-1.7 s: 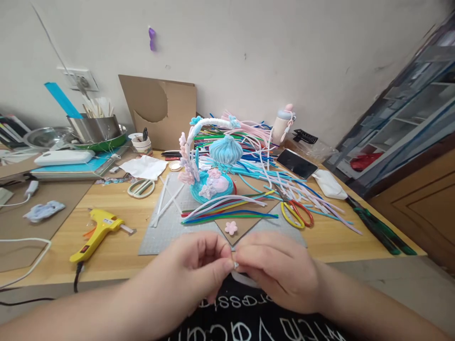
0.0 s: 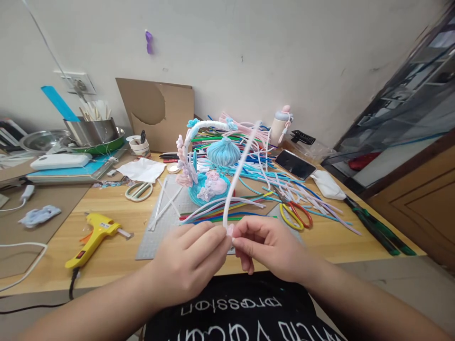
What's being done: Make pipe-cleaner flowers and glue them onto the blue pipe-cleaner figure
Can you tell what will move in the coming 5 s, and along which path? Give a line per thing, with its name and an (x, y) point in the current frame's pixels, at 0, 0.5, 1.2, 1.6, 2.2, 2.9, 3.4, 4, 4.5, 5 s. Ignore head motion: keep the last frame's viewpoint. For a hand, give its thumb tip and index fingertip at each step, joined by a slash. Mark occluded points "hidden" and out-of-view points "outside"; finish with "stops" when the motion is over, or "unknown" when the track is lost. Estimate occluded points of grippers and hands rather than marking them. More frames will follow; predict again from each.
long white pipe cleaner: (238, 172) (218, 217) (278, 220) (273, 259) (295, 239) (299, 237) (314, 243) (315, 245) (351, 197) hidden
left hand: (220, 249)/(229, 242) (231, 253)/(224, 260) (222, 200)/(222, 197) (253, 207)/(251, 207) (258, 201)/(248, 201) (263, 192)/(267, 191) (272, 196)/(275, 195) (283, 197)/(277, 199) (279, 185)/(279, 188) (278, 186)/(277, 189)
right hand: (229, 240)/(236, 245) (241, 255)/(228, 261) (259, 189)/(262, 190) (247, 208)/(249, 212) (291, 211)/(292, 209) (285, 220)/(290, 215) (282, 226)/(287, 221) (281, 222)/(286, 225) (283, 210)/(293, 220) (282, 209)/(290, 215)

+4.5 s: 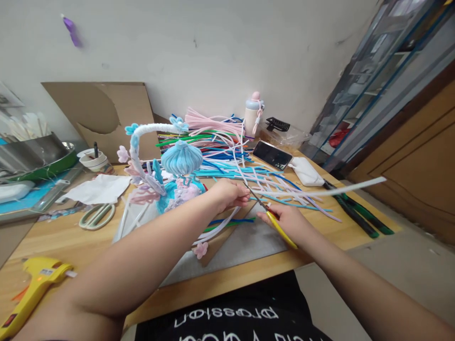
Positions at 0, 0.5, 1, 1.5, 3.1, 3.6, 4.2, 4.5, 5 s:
long white pipe cleaner: (323, 193) hidden hidden hidden (324, 248) hidden hidden hidden hidden
small white pipe-cleaner coil: hidden hidden hidden hidden hidden (250, 190) (251, 191) (248, 189) (220, 228)
red and yellow scissors: (269, 214) (265, 223) (264, 220) (257, 215) hidden (268, 209) (270, 212) (268, 209) (266, 201)
left hand: (251, 187)/(251, 191) (250, 189)/(250, 192) (250, 191)/(249, 196) (243, 190)/(240, 195) (255, 191)/(249, 196) (254, 187)/(248, 192) (254, 190)/(250, 194) (253, 189)/(248, 193) (219, 228)/(216, 231)
right hand: (259, 215)/(271, 224) (256, 215)/(266, 220) (253, 216)/(264, 220) (249, 218)/(259, 221) unknown

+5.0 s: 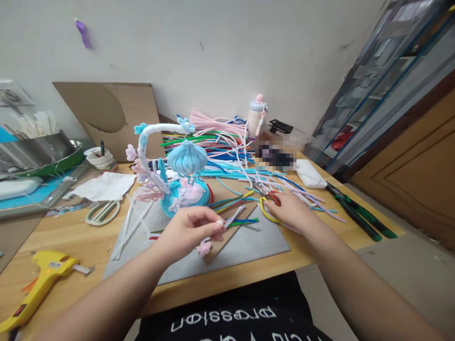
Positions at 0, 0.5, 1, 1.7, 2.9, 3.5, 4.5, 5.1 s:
small white pipe-cleaner coil: (224, 225) (142, 272) (145, 275) hidden hidden hidden hidden hidden
left hand: (223, 225)/(220, 228) (139, 273)/(137, 287) (142, 275)/(146, 283) (144, 275)/(144, 283) (142, 274)/(138, 286) (145, 272)/(137, 291) (143, 283)/(148, 285) (143, 289)/(150, 283)
right hand: (266, 201)/(271, 202) (246, 219)/(244, 217) (241, 228)/(240, 230) (243, 229)/(242, 232) stops

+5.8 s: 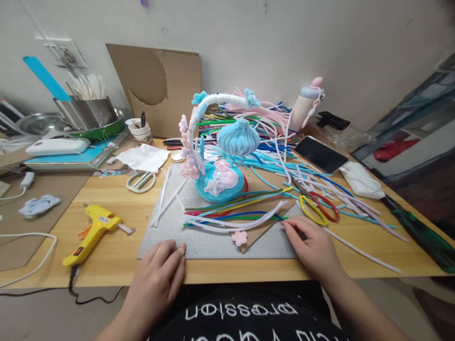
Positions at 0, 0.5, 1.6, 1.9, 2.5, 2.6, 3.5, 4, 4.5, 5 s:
small white pipe-cleaner coil: hidden hidden (237, 227) (233, 225) (235, 230) (235, 230) (269, 223) (260, 224) (266, 249) (264, 255)
yellow hot glue gun: (94, 231) (94, 231) (94, 231) (94, 231) (94, 231) (94, 231) (100, 221) (136, 231) (194, 273) (197, 277)
left hand: (182, 260)/(188, 250) (187, 242)/(185, 246) (238, 228)/(238, 231) (237, 225)/(235, 230) (235, 230)/(233, 234) (234, 230)/(233, 234) (110, 226)/(96, 232) (159, 241)/(158, 240) (209, 279)/(215, 286) (201, 295)/(205, 291)
right hand: (287, 226)/(283, 228) (250, 212)/(246, 215) (241, 230)/(237, 230) (244, 229)/(241, 227) (241, 231)/(243, 235) (241, 231)/(242, 235) (264, 223)/(268, 228) (258, 222)/(263, 227) (270, 247)/(272, 253) (268, 256)/(269, 259)

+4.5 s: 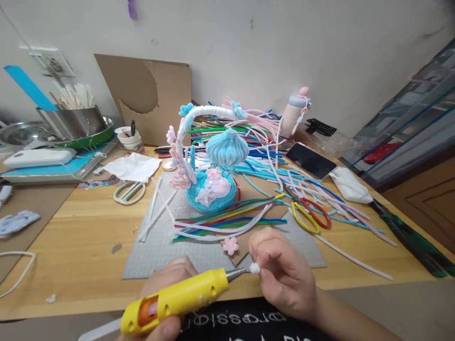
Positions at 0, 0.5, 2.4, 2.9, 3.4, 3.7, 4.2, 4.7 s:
small white pipe-cleaner coil: (255, 268) (253, 276) (249, 267) (250, 268) (261, 239) (255, 242) (250, 244) (246, 247)
yellow hot glue gun: (178, 299) (180, 305) hidden (180, 305) (125, 249) (110, 234) (106, 240) (106, 240)
small pink pipe-cleaner flower: (230, 245) (230, 245) (230, 245) (230, 245) (230, 245) (230, 245) (232, 250) (234, 235)
left hand: (193, 308)/(202, 312) (182, 330)/(190, 319) unknown
right hand: (259, 266)/(260, 273) (257, 275)/(257, 281) (254, 267)/(255, 271) (255, 265)/(255, 272) (259, 238)/(264, 244) (255, 240)/(259, 245) (250, 242)/(255, 249) (245, 243)/(252, 250)

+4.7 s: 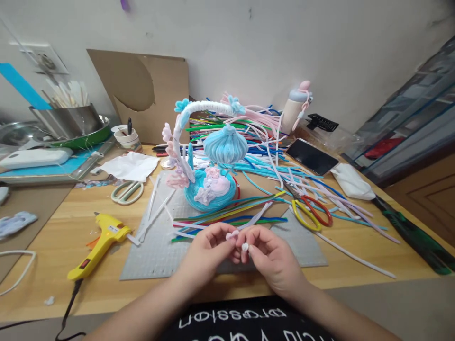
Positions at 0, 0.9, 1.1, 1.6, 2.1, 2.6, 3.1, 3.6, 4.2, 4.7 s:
small white pipe-cleaner coil: (245, 247) (241, 248) (240, 249) (239, 248) (237, 249) (235, 249) (235, 243) stops
small pink pipe-cleaner flower: (232, 236) (233, 244) (233, 246) (233, 244) (233, 246) (230, 246) (231, 240) (226, 243) (226, 243) (232, 245)
left hand: (244, 239)/(241, 236) (239, 253)/(236, 241) (240, 255)/(236, 241) (242, 256)/(235, 243) (242, 256)/(235, 244) (241, 255)/(234, 246) (235, 244)/(232, 240) (241, 247)/(235, 250) (237, 243)/(233, 249) (234, 240)/(235, 237)
right hand: (244, 244)/(251, 250) (246, 249)/(248, 255) (246, 250)/(247, 256) (247, 251)/(247, 257) (244, 250)/(244, 257) (240, 249)/(239, 254) (238, 237)/(237, 252) (237, 244)/(241, 259) (238, 245)/(237, 259) (236, 243)/(242, 258)

